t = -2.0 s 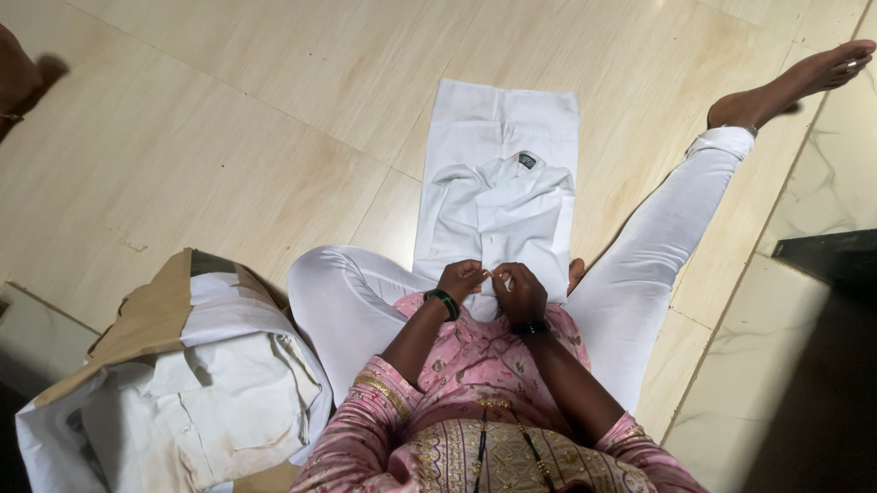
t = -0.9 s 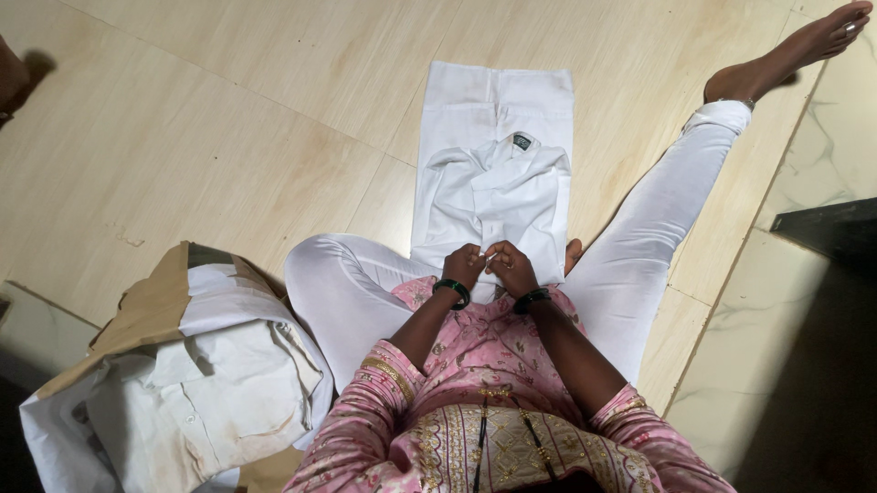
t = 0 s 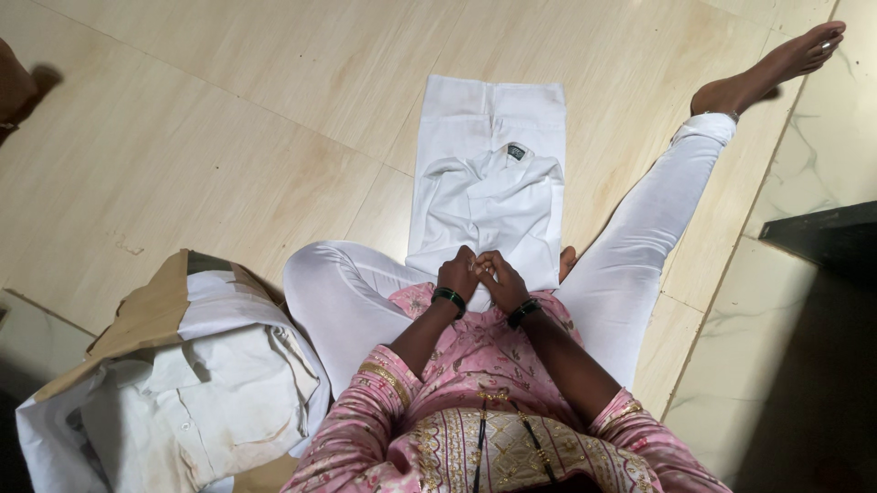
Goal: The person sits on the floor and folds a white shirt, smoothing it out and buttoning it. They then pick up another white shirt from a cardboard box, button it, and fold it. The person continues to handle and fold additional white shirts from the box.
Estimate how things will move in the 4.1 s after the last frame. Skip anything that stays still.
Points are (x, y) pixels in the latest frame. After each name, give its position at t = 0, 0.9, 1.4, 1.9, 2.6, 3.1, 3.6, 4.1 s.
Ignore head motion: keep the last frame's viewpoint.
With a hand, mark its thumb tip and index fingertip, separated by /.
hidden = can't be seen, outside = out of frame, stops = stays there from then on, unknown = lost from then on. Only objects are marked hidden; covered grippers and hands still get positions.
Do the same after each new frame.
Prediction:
white shirt with dark collar label: (489, 200) (478, 197) (511, 243) (502, 220) (485, 207) (527, 154) (473, 232) (484, 230)
left hand: (477, 266)/(470, 259) (470, 240)/(468, 225) (478, 215)/(452, 180) (435, 197)/(428, 192) (439, 240)/(423, 260) (392, 213)/(378, 188) (378, 238)/(375, 241) (415, 219)/(420, 221)
right hand: (479, 270)/(482, 262) (519, 254)/(534, 237) (560, 236)/(603, 212) (566, 218)/(578, 205) (536, 234)/(558, 251) (724, 204)/(690, 194) (605, 239)/(600, 243) (570, 212)/(567, 209)

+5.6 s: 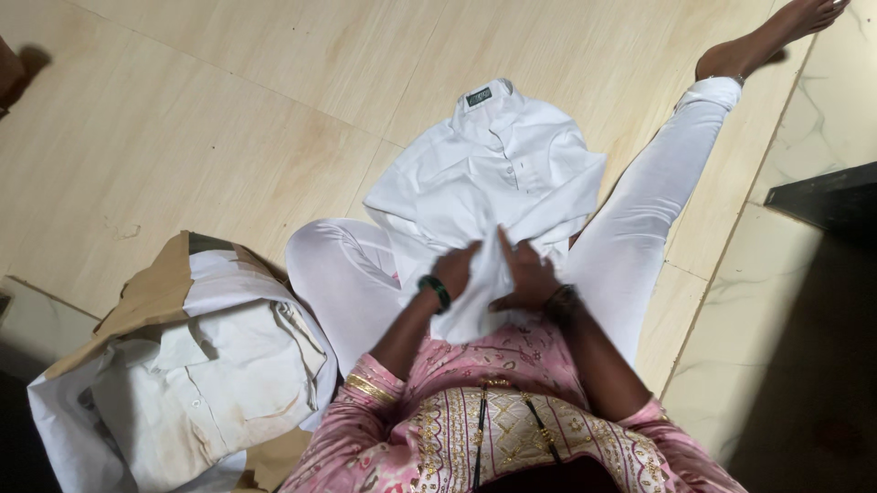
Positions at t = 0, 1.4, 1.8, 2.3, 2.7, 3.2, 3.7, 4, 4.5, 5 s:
white shirt with dark collar label: (491, 205) (647, 289) (641, 264) (732, 301) stops
white shirt with brown stains: (208, 383) (208, 383) (208, 383) (208, 383) (205, 394) (162, 359) (494, 106) (503, 200) stops
left hand: (469, 269)/(473, 242) (611, 279)/(620, 244) (471, 261)/(472, 241) (224, 381)/(185, 388) (248, 359)/(174, 378) (116, 350)/(106, 353) (386, 145)/(373, 110) (436, 232)/(403, 202) (480, 231)/(465, 214) (474, 222)/(469, 207)
right hand: (492, 290)/(513, 222) (594, 295)/(631, 253) (663, 260)/(690, 239) (586, 234)/(607, 205) (482, 263)/(481, 247) (494, 250)/(495, 235) (519, 235)/(515, 221) (568, 198)/(583, 189) (501, 205)/(522, 181) (497, 212)/(500, 217)

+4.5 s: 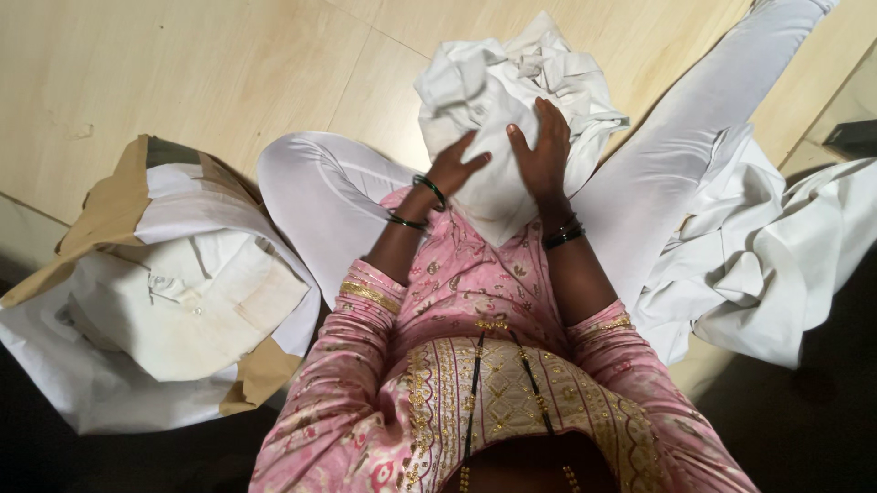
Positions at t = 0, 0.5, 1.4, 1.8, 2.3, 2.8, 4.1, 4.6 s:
white shirt with brown stains: (514, 123) (514, 123) (516, 131) (516, 129) (518, 131) (514, 129) (492, 127) (491, 121)
left hand: (485, 155)/(470, 131) (480, 142)/(475, 124) (484, 148)/(485, 151) (477, 142)/(468, 138) (475, 137)/(470, 134) (489, 156)/(487, 145) stops
right hand: (511, 128)/(541, 99) (506, 136)/(509, 142) (488, 152)/(494, 150) (481, 166)/(479, 144) (477, 166)/(482, 129) (500, 147)/(505, 130) (499, 156)/(498, 152) (497, 151)/(500, 151)

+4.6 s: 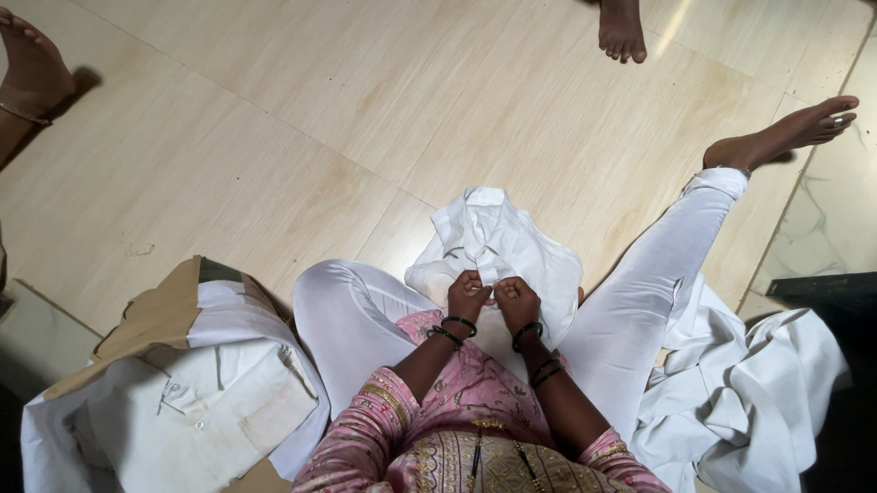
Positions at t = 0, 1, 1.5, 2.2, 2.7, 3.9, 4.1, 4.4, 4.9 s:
left hand: (489, 287)/(486, 277) (489, 290)/(487, 278) (495, 297)/(493, 290) (476, 300)/(478, 298) (480, 299)/(479, 292) (470, 285)/(466, 280) (478, 289)/(472, 282) (479, 304)/(474, 297) (470, 301)/(469, 297)
right hand: (496, 287)/(498, 287) (502, 279)/(508, 279) (533, 280)/(538, 278) (485, 305)/(487, 298) (489, 298)/(491, 296) (482, 305)/(480, 284) (496, 295)/(492, 286) stops

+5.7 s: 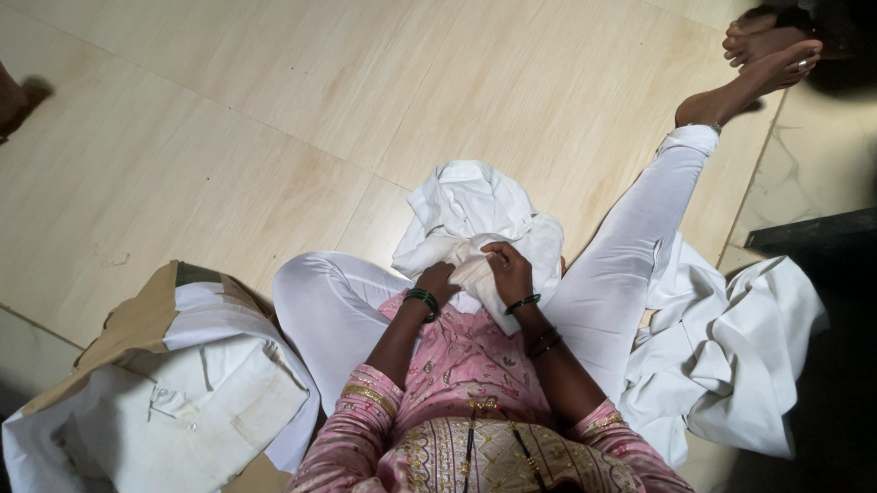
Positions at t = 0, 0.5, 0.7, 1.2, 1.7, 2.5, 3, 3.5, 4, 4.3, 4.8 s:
white shirt with brown stains: (477, 240) (456, 232) (462, 258) (458, 252) (459, 250) (456, 246) (457, 247) (445, 239) (459, 228) stops
left hand: (459, 285)/(456, 270) (471, 239)/(468, 232) (465, 241)/(461, 236) (468, 271)/(464, 246) (464, 263)/(448, 255) (460, 269)/(450, 255) (450, 268)/(442, 258) (473, 263)/(462, 244) (437, 220)/(438, 209) (445, 233)/(435, 213) (453, 255)/(444, 247)
right hand: (490, 255)/(486, 250) (553, 206)/(550, 200) (510, 273)/(506, 268) (477, 275)/(485, 262) (472, 272)/(476, 261) (465, 274)/(468, 271) (455, 285)/(451, 269) (500, 228)/(501, 223) (512, 219)/(515, 213) (480, 268)/(480, 259) (478, 273)/(478, 265)

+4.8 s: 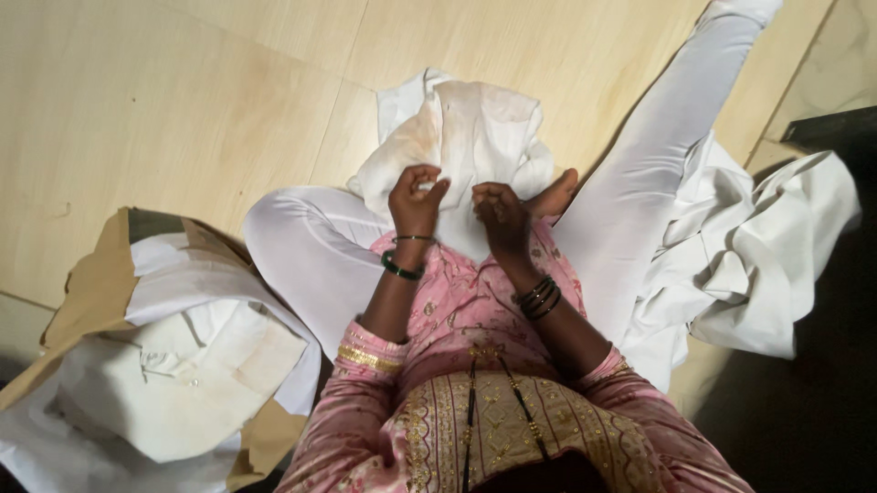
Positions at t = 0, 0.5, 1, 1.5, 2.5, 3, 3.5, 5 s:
white shirt with brown stains: (455, 151) (457, 150) (458, 150) (455, 149) (469, 142) outside (471, 158) (374, 137)
left hand: (448, 180)/(437, 170) (463, 204)/(454, 186) (461, 201)/(455, 182) (458, 195)/(453, 183) (422, 160)/(409, 146) unknown
right hand: (478, 199)/(478, 190) (470, 200)/(472, 194) (469, 201)/(472, 195) (468, 199)/(476, 199) (518, 175)/(507, 155) outside (627, 140)/(618, 145) unknown

